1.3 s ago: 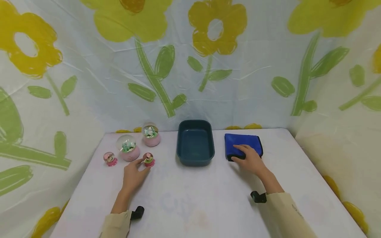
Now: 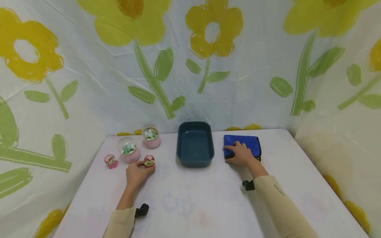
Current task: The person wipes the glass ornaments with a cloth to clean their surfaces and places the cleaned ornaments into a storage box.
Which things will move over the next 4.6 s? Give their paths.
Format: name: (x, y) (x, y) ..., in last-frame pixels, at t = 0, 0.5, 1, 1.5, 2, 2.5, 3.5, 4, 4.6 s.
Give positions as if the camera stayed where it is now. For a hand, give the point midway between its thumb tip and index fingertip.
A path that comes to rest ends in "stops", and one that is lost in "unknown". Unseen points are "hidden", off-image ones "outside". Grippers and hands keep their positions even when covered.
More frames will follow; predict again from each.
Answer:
small snow globe with pink base: (149, 161) (152, 162) (161, 161) (170, 159) (176, 156) (187, 161) (190, 168) (191, 170) (185, 168)
blue and black cloth: (242, 147) (243, 147) (242, 149) (241, 148) (228, 150) (212, 158) (202, 168) (202, 178) (194, 169)
left hand: (156, 165) (160, 166) (169, 165) (178, 164) (180, 160) (190, 163) (197, 168) (198, 172) (194, 168)
right hand: (231, 153) (235, 153) (243, 143) (250, 135) (238, 137) (219, 145) (209, 155) (206, 163) (200, 166)

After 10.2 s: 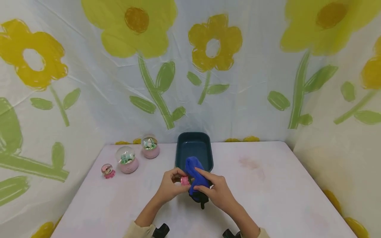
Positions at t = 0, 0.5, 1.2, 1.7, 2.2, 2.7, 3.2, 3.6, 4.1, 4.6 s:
small snow globe with pink base: (186, 180) (186, 185) (182, 169) (184, 148) (189, 142) (189, 146) (191, 164) (189, 172) (190, 174) (191, 177)
blue and black cloth: (198, 178) (200, 184) (206, 179) (212, 180) (215, 181) (213, 178) (206, 173) (200, 174) (198, 177) (198, 177)
left hand: (194, 182) (195, 183) (188, 167) (192, 147) (196, 140) (195, 145) (198, 162) (197, 172) (199, 175) (200, 178)
right hand: (200, 179) (202, 182) (212, 175) (221, 175) (226, 175) (222, 172) (216, 168) (208, 173) stops

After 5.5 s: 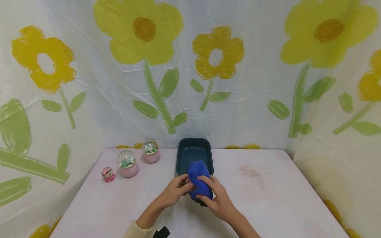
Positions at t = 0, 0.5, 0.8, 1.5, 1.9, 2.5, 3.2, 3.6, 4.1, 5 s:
small snow globe with pink base: (188, 182) (191, 183) (189, 183) (192, 183) (188, 184) (189, 184) (179, 187) (188, 186) (186, 187) (186, 170)
blue and black cloth: (200, 180) (199, 188) (198, 188) (199, 187) (198, 186) (197, 188) (194, 185) (197, 190) (197, 187) (201, 186)
left hand: (200, 184) (200, 182) (199, 183) (200, 183) (199, 184) (199, 185) (195, 189) (197, 187) (198, 186) (191, 167)
right hand: (204, 187) (205, 180) (203, 182) (206, 178) (202, 183) (203, 178) (197, 189) (202, 181) (200, 188) (210, 177)

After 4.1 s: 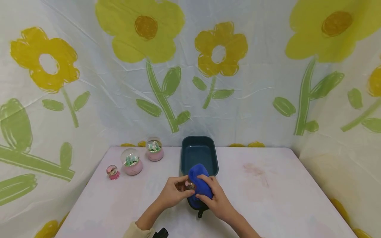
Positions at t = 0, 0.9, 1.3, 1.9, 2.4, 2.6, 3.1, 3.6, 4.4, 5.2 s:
small snow globe with pink base: (189, 185) (189, 168) (189, 152) (193, 140) (194, 140) (195, 140) (202, 142) (204, 145) (206, 146) (207, 147)
blue and black cloth: (200, 185) (204, 184) (209, 186) (215, 189) (219, 190) (219, 189) (222, 191) (222, 192) (223, 194) (222, 196)
left hand: (200, 184) (194, 165) (196, 151) (202, 137) (201, 136) (203, 137) (210, 139) (212, 141) (214, 143) (214, 145)
right hand: (203, 186) (213, 175) (220, 177) (227, 177) (229, 177) (231, 177) (233, 179) (233, 179) (233, 182) (232, 185)

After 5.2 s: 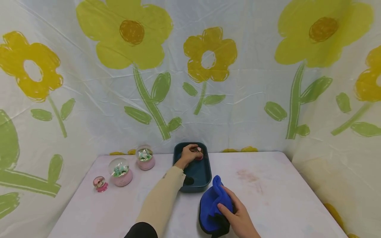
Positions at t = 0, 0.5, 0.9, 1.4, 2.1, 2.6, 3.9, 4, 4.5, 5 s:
blue and black cloth: (215, 206) (209, 207) (203, 209) (202, 212) (199, 215) (198, 218) (196, 221) (196, 220) (195, 217) (199, 215)
left hand: (206, 151) (197, 145) (179, 157) (155, 177) (115, 190) (102, 190) unknown
right hand: (224, 193) (218, 194) (212, 195) (211, 197) (207, 201) (205, 202) (202, 205) (204, 204) (202, 202) (206, 199)

